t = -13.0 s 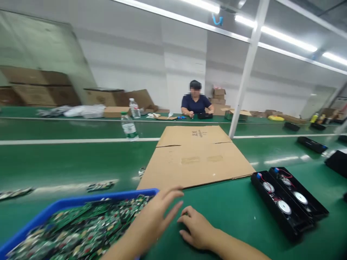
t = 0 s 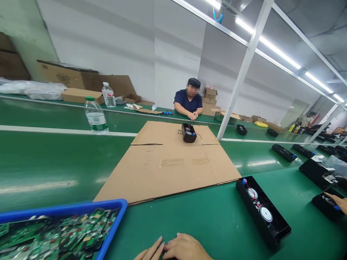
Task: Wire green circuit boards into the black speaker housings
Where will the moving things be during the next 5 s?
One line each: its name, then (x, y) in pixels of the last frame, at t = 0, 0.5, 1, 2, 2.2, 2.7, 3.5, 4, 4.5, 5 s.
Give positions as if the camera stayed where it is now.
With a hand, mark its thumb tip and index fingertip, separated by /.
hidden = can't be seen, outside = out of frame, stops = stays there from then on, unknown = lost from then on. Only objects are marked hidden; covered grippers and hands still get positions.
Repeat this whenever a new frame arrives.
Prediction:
black speaker housing: (189, 132) (189, 132) (189, 132) (190, 158) (193, 162) (212, 210) (208, 215) stops
right hand: outside (186, 179)/(185, 170) (190, 141)/(193, 139) (195, 163)/(193, 162) (195, 170)/(194, 171) (207, 224)/(213, 227) (147, 255)/(140, 256) (148, 253)/outside (150, 254)/outside (150, 255)/outside

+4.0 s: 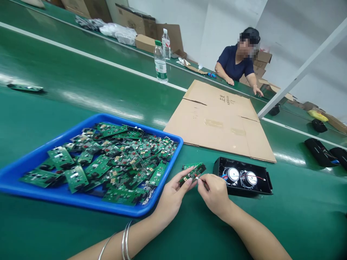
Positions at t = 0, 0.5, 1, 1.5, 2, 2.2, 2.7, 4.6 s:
green circuit board: (192, 175) (193, 179) (193, 180) (197, 175) (211, 200) (229, 184) (234, 178) (227, 172)
left hand: (194, 178)/(194, 168) (195, 184)/(196, 172) (195, 185)/(197, 175) (195, 183)/(198, 178) (222, 210)/(219, 191) (246, 192)/(239, 177) (251, 179)/(241, 173) (233, 173)/(232, 170)
right hand: (200, 179)/(199, 185) (201, 180)/(200, 187) (201, 180)/(198, 188) (202, 180)/(198, 187) (244, 172)/(241, 170) (240, 171)/(237, 170) (245, 172)/(242, 175) (231, 175)/(231, 169)

